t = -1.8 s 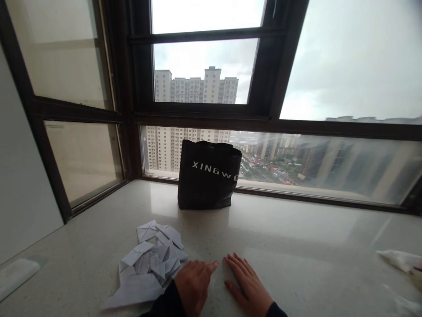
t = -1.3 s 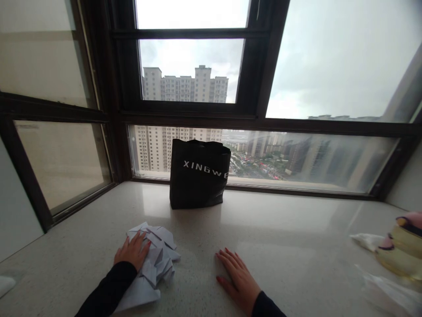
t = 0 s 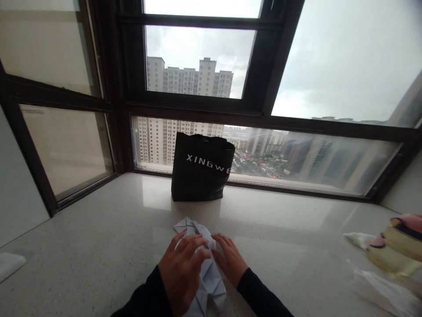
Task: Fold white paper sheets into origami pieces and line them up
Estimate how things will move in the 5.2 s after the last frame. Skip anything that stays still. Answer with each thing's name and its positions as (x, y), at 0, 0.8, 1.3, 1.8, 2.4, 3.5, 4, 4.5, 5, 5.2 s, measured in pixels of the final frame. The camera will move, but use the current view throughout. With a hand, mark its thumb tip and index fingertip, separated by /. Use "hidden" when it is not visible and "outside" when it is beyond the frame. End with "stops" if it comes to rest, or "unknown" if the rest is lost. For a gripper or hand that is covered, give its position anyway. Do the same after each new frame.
white paper boat: (204, 232) (202, 234) (202, 233) (216, 229) (226, 241) (221, 239) (213, 255) (202, 256) (165, 223) (163, 225)
white paper boat: hidden hidden hidden hidden (199, 271) (190, 247) (191, 245) (195, 251) hidden hidden
right hand: (216, 251)/(211, 238) (210, 245)/(208, 235) (206, 243)/(205, 232) (225, 236)/(218, 230) (235, 248)/(231, 243) (227, 243)/(224, 230) (214, 257)/(210, 241) (211, 262)/(206, 253) (203, 260)/(202, 239) (197, 284)/(195, 246)

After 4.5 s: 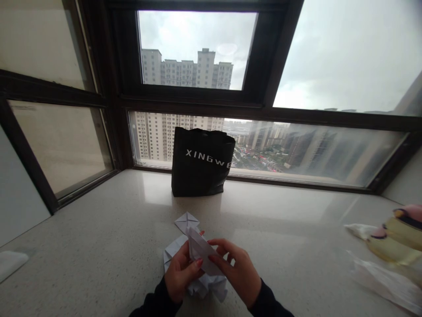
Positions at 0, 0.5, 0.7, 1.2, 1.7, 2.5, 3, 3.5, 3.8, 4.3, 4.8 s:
white paper boat: (203, 250) (163, 220) (159, 222) (157, 221) (162, 223) (163, 223) (178, 231) (185, 237) (206, 227) (220, 242) (228, 240)
white paper boat: hidden hidden hidden hidden hidden (205, 231) (195, 240) (196, 244) hidden hidden hidden
white paper airplane: hidden hidden hidden (204, 267) (197, 295) stops
left hand: (201, 262)/(200, 236) (165, 224)/(157, 209) (158, 223)/(150, 209) (157, 223)/(150, 211) (162, 226)/(155, 212) (162, 226)/(155, 212) (190, 243)/(181, 225) (191, 248)/(183, 225) (200, 235)/(192, 207) (212, 245)/(210, 242) (215, 242)/(215, 237)
right hand: (212, 256)/(207, 248) (204, 254)/(203, 234) (199, 278)/(195, 241) (208, 240)/(206, 234) (208, 248)/(209, 246) (209, 229)/(210, 233) (205, 229)/(205, 232) (201, 239)/(201, 229) (218, 229)/(217, 229) (227, 243)/(225, 244) (232, 240)/(232, 243)

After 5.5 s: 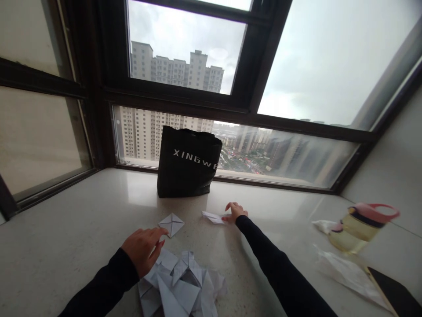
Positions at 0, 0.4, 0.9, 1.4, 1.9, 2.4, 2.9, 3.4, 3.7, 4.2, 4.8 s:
white paper airplane: (178, 297) (178, 297) (178, 297) (186, 256) (197, 238) (190, 242) (192, 255) (219, 227) (211, 273) (212, 269) (206, 267)
small angular white origami: (189, 266) (189, 266) (192, 248) (168, 234) (166, 235) (164, 237) (161, 239) stops
left hand: (162, 241)/(170, 236) (176, 261)/(174, 251) (179, 259)/(178, 254) (172, 238)/(170, 234) (169, 234)/(174, 230) (182, 247)/(182, 232) (188, 277)/(192, 248) (185, 263)/(186, 240) (185, 261)/(186, 240) (186, 257)/(187, 240) (186, 259)/(190, 252)
right hand: (226, 211)/(227, 207) (211, 233)/(208, 226) (203, 255)/(200, 246) (192, 270)/(187, 245) (210, 247)/(204, 248) (199, 262)/(189, 245) (201, 250)/(194, 249) (226, 226)/(222, 218) (215, 262)/(205, 250) (217, 262)/(211, 249) (214, 264)/(210, 256)

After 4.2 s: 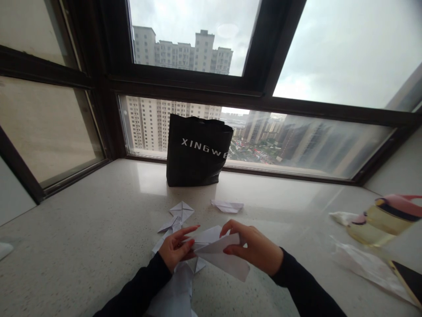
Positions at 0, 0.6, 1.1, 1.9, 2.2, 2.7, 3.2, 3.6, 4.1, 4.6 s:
white paper airplane: (224, 255) (218, 254) (215, 253) (214, 255) (213, 247) (214, 250) (244, 214) (223, 235) (215, 239) (215, 239)
white paper airplane: (206, 237) (206, 240) (203, 242) (202, 246) (204, 244) (208, 242) (213, 240) (204, 229) hidden hidden
left hand: (197, 243)/(197, 227) (197, 245)/(201, 238) (202, 256)/(204, 239) (202, 254)/(205, 241) (200, 249)/(203, 237) (196, 239)/(210, 254) (197, 247)/(202, 242) (203, 260)/(204, 233) (205, 259)/(205, 235) (201, 255)/(197, 221)
right hand: (228, 248)/(221, 237) (225, 250)/(221, 242) (220, 250)/(217, 242) (218, 253)/(216, 244) (217, 247)/(219, 240) (216, 241)/(218, 239) (249, 207)/(247, 209) (228, 222)/(227, 212) (222, 227)/(220, 217) (218, 228)/(222, 231)

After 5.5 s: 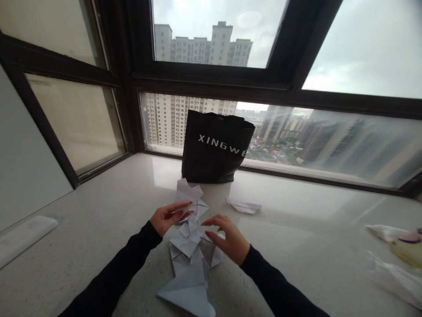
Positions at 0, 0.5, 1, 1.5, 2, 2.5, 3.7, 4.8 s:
white paper airplane: (189, 193) (190, 198) (196, 204) (207, 219) (208, 220) (216, 222) hidden hidden
white paper airplane: (188, 291) (188, 291) (187, 295) (223, 239) (223, 238) (221, 246) (225, 247) (218, 235)
left hand: (185, 216)/(189, 205) (187, 219)/(191, 209) (191, 224)/(192, 204) (204, 253)/(210, 229) (208, 248)/(212, 229) (207, 245)/(218, 237) (223, 305)/(216, 229) (210, 245)/(197, 210)
right hand: (209, 232)/(204, 226) (194, 279)/(201, 261) (205, 284)/(208, 270) (232, 222)/(226, 219) (224, 230)/(225, 208) (222, 239)/(221, 229) (224, 237)/(225, 235) (218, 229)/(219, 226)

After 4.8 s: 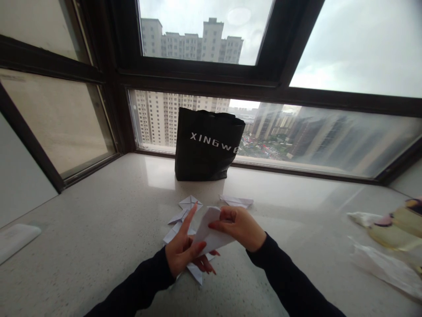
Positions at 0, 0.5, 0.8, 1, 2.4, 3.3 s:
square origami with X-shaped folds: (189, 203) (189, 203) (189, 203) (189, 203) (189, 203) (199, 199)
white paper airplane: (211, 232) (219, 260) (242, 215) hidden (245, 217) (245, 217)
square folded white origami: (177, 238) (177, 238) hidden hidden (181, 235) (179, 222)
left hand: (203, 242)/(190, 208) (211, 263)/(214, 232) (204, 241)/(204, 224) (199, 234)/(201, 226) (180, 217)/(179, 210) (178, 216)/(176, 220)
right hand: (211, 225)/(212, 223) (221, 250)/(217, 255) (248, 213)/(254, 223) unknown

